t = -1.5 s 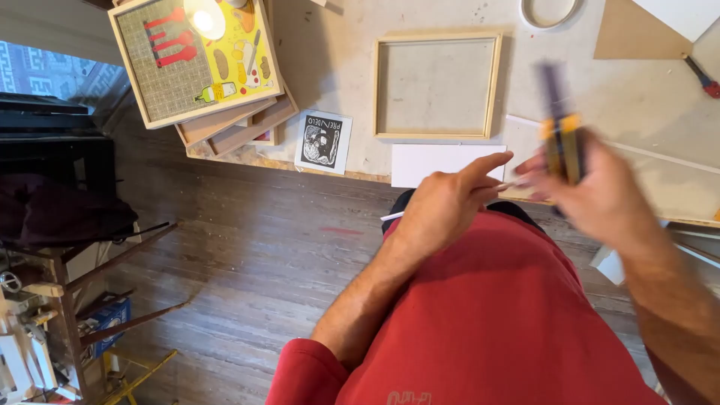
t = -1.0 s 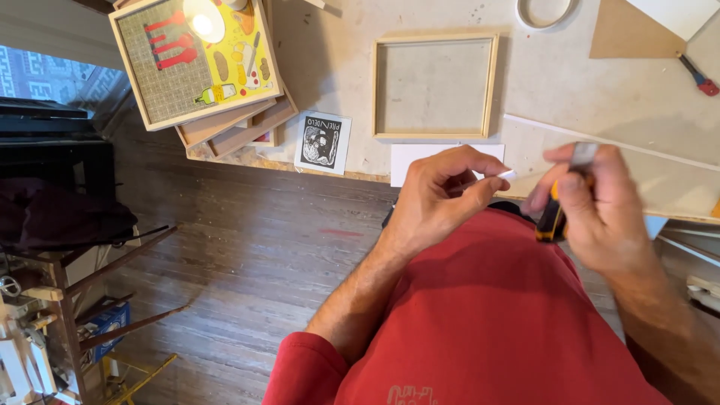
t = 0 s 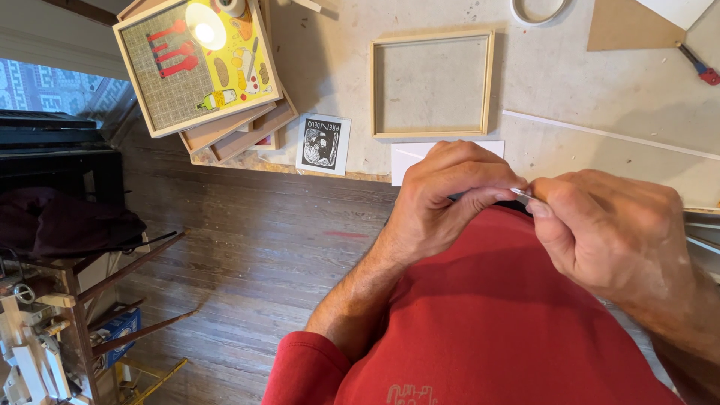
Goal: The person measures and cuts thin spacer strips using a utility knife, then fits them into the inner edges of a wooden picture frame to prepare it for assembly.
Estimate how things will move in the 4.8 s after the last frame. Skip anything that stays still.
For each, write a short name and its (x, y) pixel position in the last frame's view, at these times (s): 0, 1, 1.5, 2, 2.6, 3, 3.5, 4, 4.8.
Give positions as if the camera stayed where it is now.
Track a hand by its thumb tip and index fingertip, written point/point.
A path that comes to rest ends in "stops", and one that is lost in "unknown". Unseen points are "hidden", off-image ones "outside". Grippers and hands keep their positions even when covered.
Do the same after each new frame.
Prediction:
yellow and black utility knife: (533, 199) (534, 197) (538, 191) (539, 190) (544, 192) (544, 195) (541, 193) (594, 194) (534, 140)
thin white spacer strip: (459, 195) (420, 136) (422, 135) (417, 141) (419, 148) (416, 155) (403, 164) (486, 133) (476, 112)
left hand: (506, 188)/(519, 188) (509, 187)/(523, 183) (515, 180)/(526, 178) (516, 179)/(528, 178) (518, 182)/(528, 184) (518, 187)/(529, 187) (516, 189)/(521, 186) (486, 142)/(487, 139) (472, 122)/(471, 130)
right hand: (542, 194)/(543, 197) (544, 192)/(546, 192) (548, 190)/(547, 189) (547, 188)/(551, 189) (549, 193)/(558, 198) (546, 197)/(560, 204) (539, 194)/(548, 196) (637, 109)/(597, 120) (529, 146)/(534, 109)

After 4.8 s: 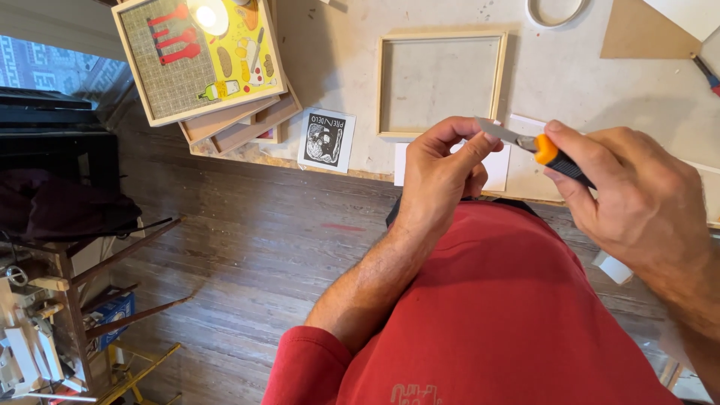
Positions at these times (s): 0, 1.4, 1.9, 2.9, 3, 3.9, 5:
yellow and black utility knife: (554, 155) (550, 149) (549, 150) (550, 159) (551, 159) (631, 134) (639, 98)
thin white spacer strip: (496, 125) (503, 126) (501, 126) (508, 135) (509, 134) (516, 149) (483, 79)
left hand: (491, 135)/(489, 143) (498, 131)/(495, 144) (498, 134)/(494, 146) (502, 144)/(498, 155) (506, 143)/(496, 154) (515, 154)/(507, 163) (377, 104)/(364, 91)
right hand: (547, 161)/(556, 125) (549, 158)/(551, 121) (551, 154)/(549, 122) (553, 151)/(553, 130) (563, 151)/(556, 130) (604, 139)/(643, 105) (521, 101)/(524, 95)

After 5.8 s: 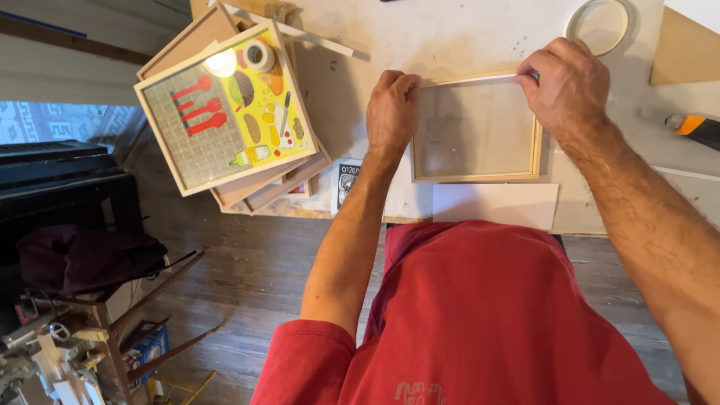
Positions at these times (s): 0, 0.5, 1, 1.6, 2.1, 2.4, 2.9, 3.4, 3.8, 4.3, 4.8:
yellow and black utility knife: (700, 129) (700, 129) (700, 129) (700, 129) (700, 129) (700, 129) (700, 129) (692, 131) outside (533, 192) (521, 187)
long thin white spacer strip: (686, 173) (686, 173) (686, 173) (642, 173) (576, 158) (602, 139) (576, 137) (563, 134) (594, 129) (593, 114) (587, 113)
empty wooden picture frame with glass: (477, 128) (477, 128) (476, 122) (470, 105) (470, 94) (474, 92) (477, 93) (460, 101) stops
left hand: (410, 91)/(420, 84) (410, 86)/(414, 88) (407, 85)/(412, 81) (410, 81)/(408, 87) (414, 127)/(413, 119) (415, 128)/(415, 122) (415, 124)/(415, 117) (505, 157)/(511, 146) (501, 151)/(512, 151) (518, 156)/(512, 141) (521, 156)/(514, 139)
right hand: (520, 79)/(526, 75) (541, 76)/(541, 66) (605, 108)/(611, 100) (650, 178)/(653, 174) (587, 152)/(588, 150) (532, 149)/(527, 146) (503, 152)/(502, 147) (688, 145)/(703, 106) (710, 146)/outside (521, 208)/(537, 200) (511, 204)/(527, 200)

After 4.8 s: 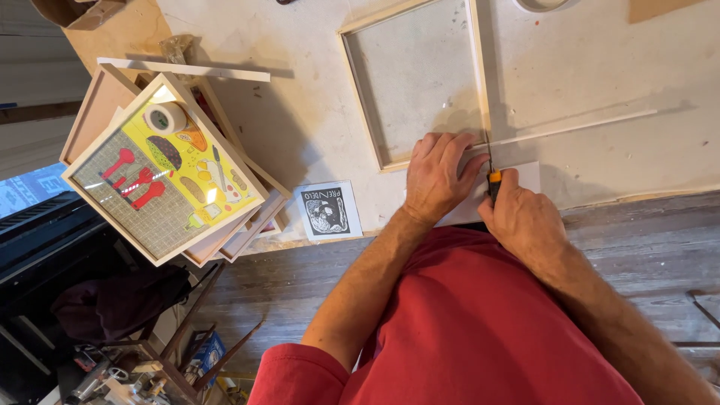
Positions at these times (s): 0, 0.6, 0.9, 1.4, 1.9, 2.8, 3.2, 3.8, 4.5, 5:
yellow and black utility knife: (495, 182) (494, 182) (494, 180) (494, 180) (494, 179) (489, 215) (486, 211) (486, 205) (486, 202) (487, 211)
long thin white spacer strip: (534, 136) (534, 138) (534, 136) (534, 136) (537, 138) (513, 197) (515, 198) (519, 195) (518, 193) (573, 190)
left hand: (485, 155)/(473, 138) (482, 155)/(474, 142) (482, 154)/(476, 145) (483, 154)/(474, 145) (479, 151)/(475, 149) (482, 217)/(477, 212) (471, 222)/(492, 213) (468, 219)/(491, 212) (473, 218)/(485, 202) (471, 216)/(481, 200)
right hand: (489, 201)/(507, 191) (489, 202)/(507, 189) (490, 202)/(505, 189) (490, 202)/(507, 191) (491, 202)/(509, 190) (484, 248)/(502, 233) (480, 248)/(500, 235) (483, 247)/(506, 226) (483, 250)/(506, 238) (488, 261)/(507, 253)

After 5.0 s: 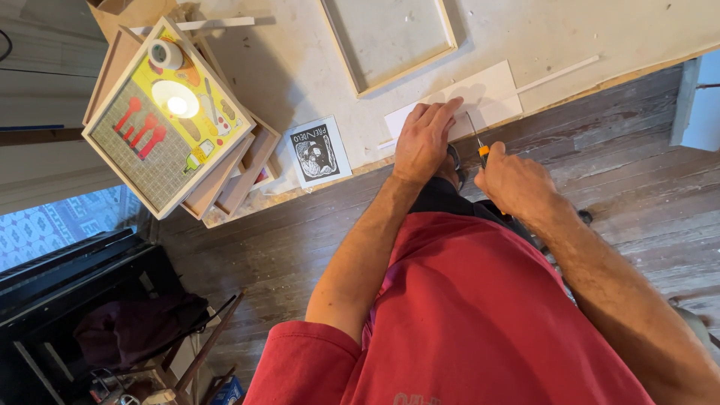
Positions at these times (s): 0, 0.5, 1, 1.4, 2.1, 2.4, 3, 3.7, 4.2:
yellow and black utility knife: (484, 154) (489, 155) (526, 97) (565, 61) outside outside outside stops
short white spacer strip piece: (389, 144) (384, 146) (476, 103) (483, 80) (560, 66) (554, 66) (458, 12) (389, 69) (412, 56)
left hand: (452, 118)/(459, 99) (451, 120)/(454, 110) (471, 107)/(473, 107) (458, 89)/(459, 90) (504, 108)/(498, 106) (500, 106)/(495, 100) (382, 107)/(375, 105) (348, 97)/(354, 85) (393, 71)/(392, 56)
right hand: (481, 172)/(501, 165) (481, 168)/(506, 166) (484, 91)/(486, 98) (513, 57)/(512, 69) outside outside outside (430, 49)/(417, 49) (455, 54)/(435, 37)

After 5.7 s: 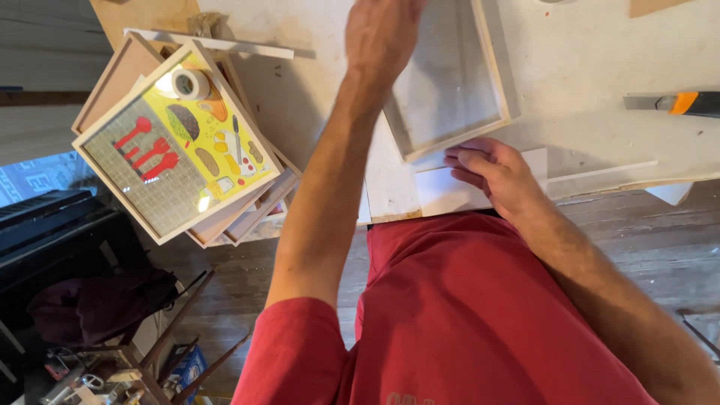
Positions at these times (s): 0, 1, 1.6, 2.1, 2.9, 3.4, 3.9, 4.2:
yellow and black utility knife: (686, 104) (686, 104) (686, 104) (686, 104) (686, 104) (684, 103) (680, 122) (552, 159)
long thin white spacer strip: (591, 173) (591, 173) (544, 174) (473, 168) (448, 147) (458, 147) (489, 146) (492, 144)
empty wooden picture frame with glass: (441, 73) (427, 80) stops
left hand: (411, 2)/(402, 9) (423, 166)/(420, 169) (445, 197)/(445, 179) (412, 192)/(427, 178) (385, 161)/(385, 164) (429, 149)/(424, 142) (480, 152)/(482, 141) (482, 148)/(479, 146)
right hand: (464, 154)/(459, 148) (497, 45)/(491, 40) (570, 171)/(579, 176) (511, 166)/(511, 160) (493, 138)/(488, 134) (685, 149)/(684, 132) (659, 144)/(673, 136) (531, 181)/(528, 184)

